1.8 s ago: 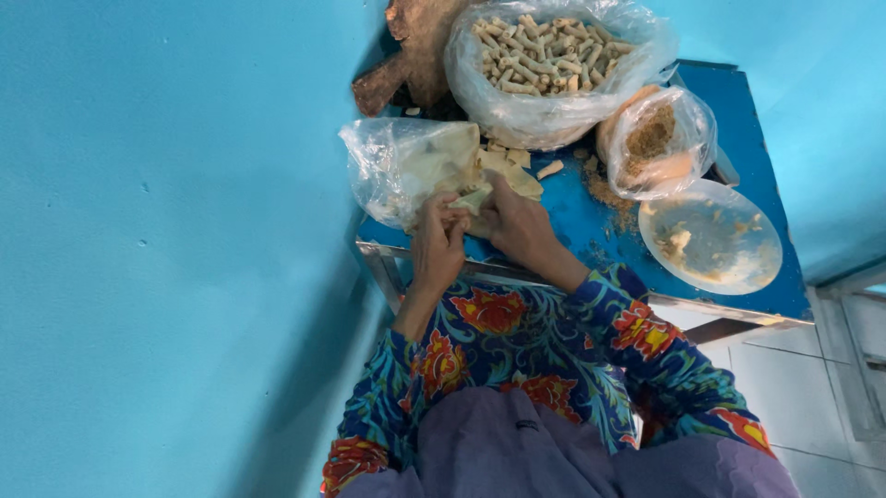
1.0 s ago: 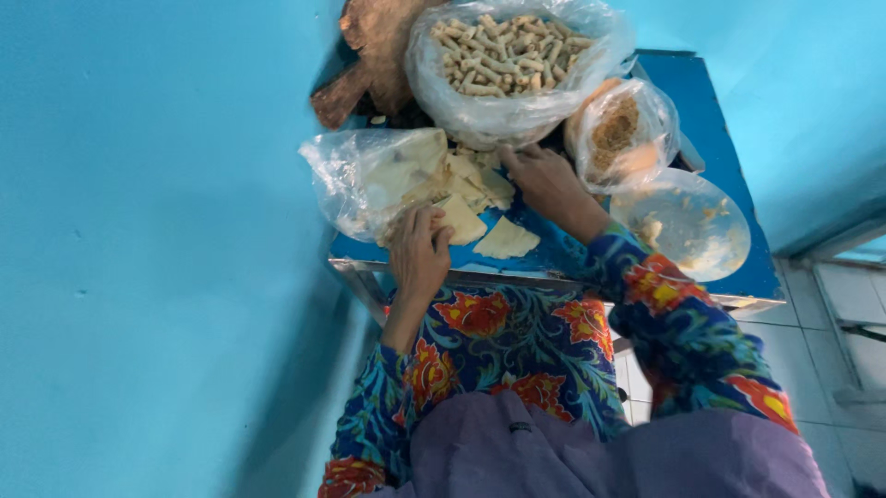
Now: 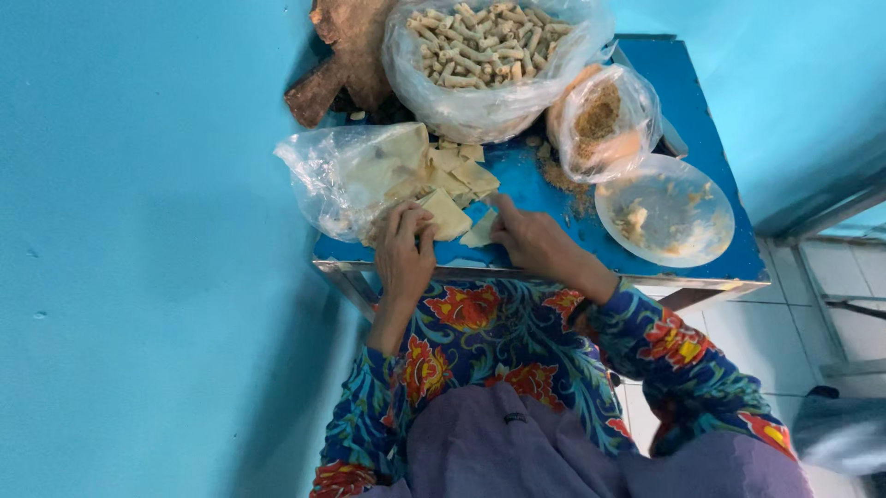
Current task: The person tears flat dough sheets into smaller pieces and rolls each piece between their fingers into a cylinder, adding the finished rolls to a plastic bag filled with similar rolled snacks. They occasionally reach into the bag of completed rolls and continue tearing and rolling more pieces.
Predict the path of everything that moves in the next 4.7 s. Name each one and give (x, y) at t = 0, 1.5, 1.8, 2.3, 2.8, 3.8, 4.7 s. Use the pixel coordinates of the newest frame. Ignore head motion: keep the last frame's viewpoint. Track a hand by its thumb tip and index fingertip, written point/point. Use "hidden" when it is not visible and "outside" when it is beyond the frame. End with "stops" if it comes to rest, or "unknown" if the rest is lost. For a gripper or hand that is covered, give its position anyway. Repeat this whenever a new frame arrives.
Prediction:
pale dough wrapper: (482, 231) (518, 270) (522, 260) (513, 258) (513, 260) (511, 265) (508, 284)
left hand: (433, 226)/(427, 219) (497, 262)/(498, 253) (502, 267)/(511, 268) (505, 277)/(515, 265) (518, 285)/(516, 262) (516, 291)/(514, 281) (504, 289)/(503, 282)
right hand: (493, 238)/(488, 202) (532, 259)/(535, 225) (537, 267)/(549, 233) (531, 282)/(551, 246) (526, 274)/(546, 243) (527, 288)/(544, 255) (525, 287)/(541, 256)

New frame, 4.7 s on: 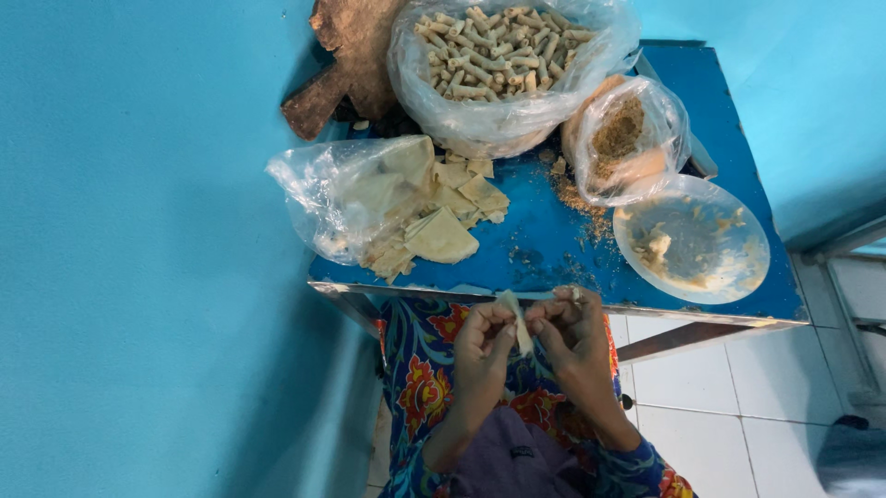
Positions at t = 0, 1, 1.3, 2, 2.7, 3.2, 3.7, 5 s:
pale dough wrapper: (516, 320) (520, 329) (581, 295) (510, 266) (510, 266) (504, 270) (509, 274) (511, 272)
pale dough wrapper: hidden hidden (447, 260) (444, 238) stops
left hand: (512, 325)/(511, 317) (512, 325)/(513, 325) (444, 263)/(444, 258) (507, 303)/(502, 284) (493, 303)/(497, 292) (495, 302)/(505, 287) stops
right hand: (535, 324)/(553, 291) (540, 327)/(551, 297) (597, 290)/(619, 263) (563, 263)/(527, 234) (541, 249)/(505, 233) (535, 265)/(514, 246) (533, 264)/(494, 248) (535, 262)/(505, 246)

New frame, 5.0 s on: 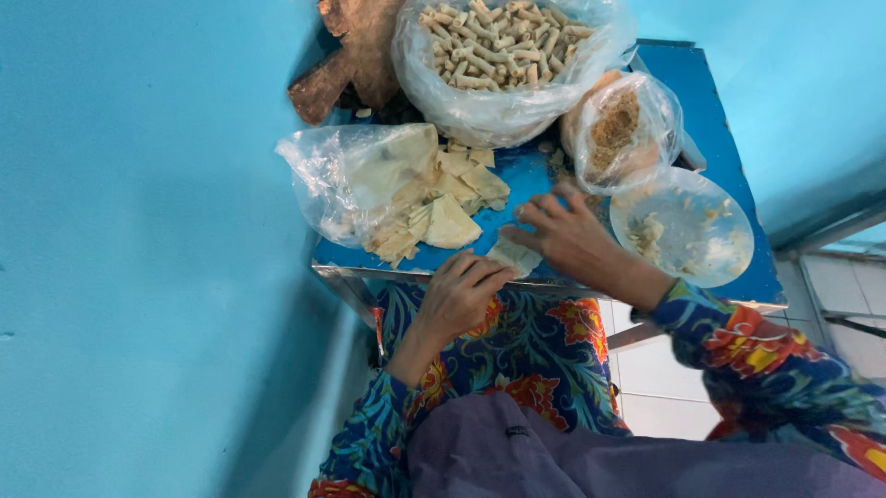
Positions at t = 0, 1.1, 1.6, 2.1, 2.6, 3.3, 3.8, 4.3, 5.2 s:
left hand: (496, 285)/(510, 273) (492, 283)/(502, 273) (491, 288)/(498, 281) (490, 274)/(476, 267) (496, 271)/(491, 265) (495, 260)/(501, 259) (498, 263)/(504, 258) (495, 250)/(495, 250) (502, 272)/(490, 248)
right hand: (536, 246)/(508, 231) (591, 121)/(619, 69) (509, 275)/(500, 256) (537, 260)/(541, 236) (540, 257)/(534, 224) (520, 285)/(518, 238) (510, 273)/(511, 230) (519, 247)/(514, 216) (524, 270)/(509, 234)

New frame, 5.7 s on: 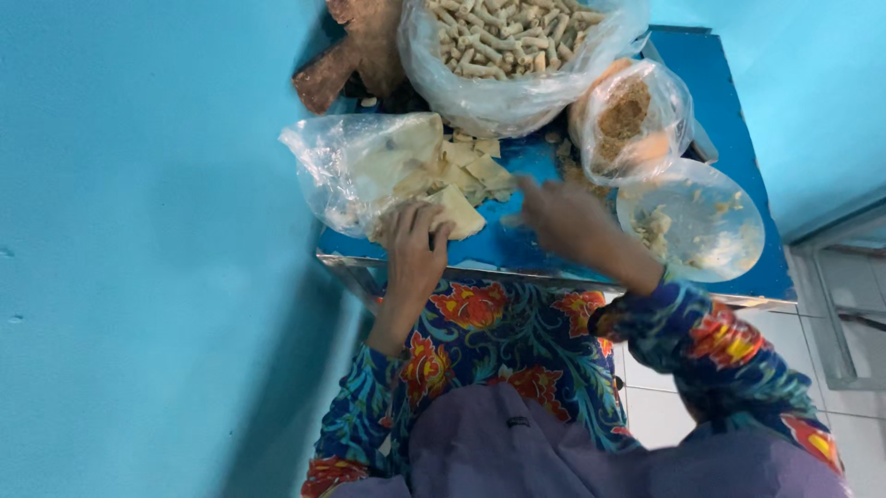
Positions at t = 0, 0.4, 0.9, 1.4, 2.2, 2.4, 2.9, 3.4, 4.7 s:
pale dough wrapper: (458, 213) (454, 212) (464, 210) (521, 246) stops
small dough scrap: hidden hidden hidden hidden hidden hidden (499, 181) (471, 171) (504, 192)
left hand: (448, 223)/(439, 208) (435, 213)/(433, 212) (431, 200)/(447, 196) (508, 277)/(504, 262) (508, 278)/(519, 261) (498, 276)/(523, 263) (497, 276)/(519, 262) (500, 275)/(511, 262) (496, 192)/(496, 196)
right hand: (526, 221)/(521, 183) (485, 204)/(482, 165) (481, 207)/(485, 168) (554, 229)/(531, 197) (569, 232)/(532, 214) (558, 246)/(525, 229) (525, 195)/(507, 178) (471, 166)/(468, 141) (507, 193)/(505, 153)

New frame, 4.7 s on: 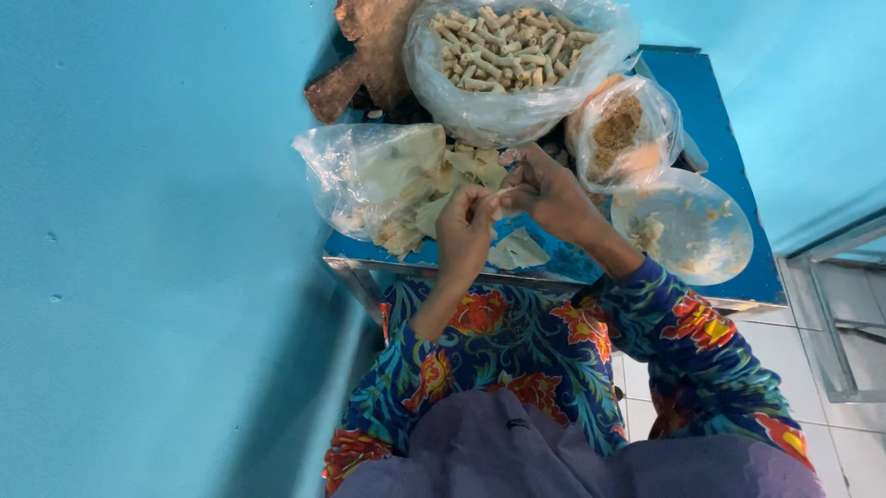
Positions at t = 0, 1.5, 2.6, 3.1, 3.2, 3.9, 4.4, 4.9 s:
small dough scrap: (501, 198) (507, 255) (511, 258) (511, 258) (511, 258) hidden hidden hidden
left hand: (493, 198)/(494, 202) (496, 280)/(503, 270) (487, 277)/(506, 266) (488, 261)/(483, 250) (492, 259)/(480, 250) (496, 250)/(489, 252) (496, 265)/(506, 254) (501, 259)/(504, 252)
right hand: (504, 198)/(502, 161) (510, 249)/(507, 204) (588, 115)/(613, 58) (536, 204)/(548, 174) (509, 244)/(519, 215) (545, 255)/(551, 229) (538, 255)/(535, 222) (524, 269)/(528, 227)

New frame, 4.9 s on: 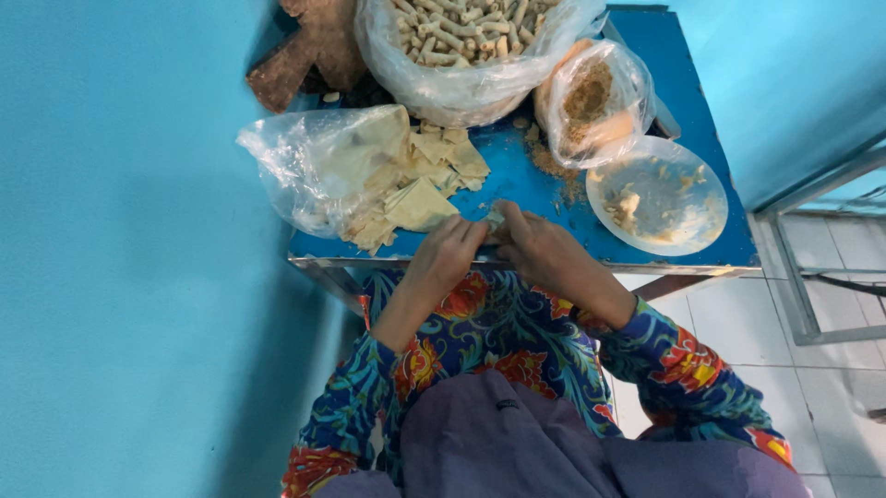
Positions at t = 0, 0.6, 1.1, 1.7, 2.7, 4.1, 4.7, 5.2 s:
pale dough wrapper: (421, 206) (421, 206) (421, 206) (421, 206) (421, 206) (409, 197) (426, 195) (475, 157)
left hand: (477, 242)/(479, 234) (477, 244)/(480, 240) (478, 226)/(475, 225) (476, 247)/(484, 231) (418, 232)/(413, 218) (390, 231)/(392, 213) (427, 235)/(425, 220) (433, 234)/(418, 206)
right hand: (501, 251)/(502, 208) (501, 241)/(498, 210) (496, 251)/(499, 204) (504, 250)/(495, 201) (495, 208)/(488, 166) (432, 208)/(423, 164) (439, 193)/(442, 164) (493, 144)/(504, 119)

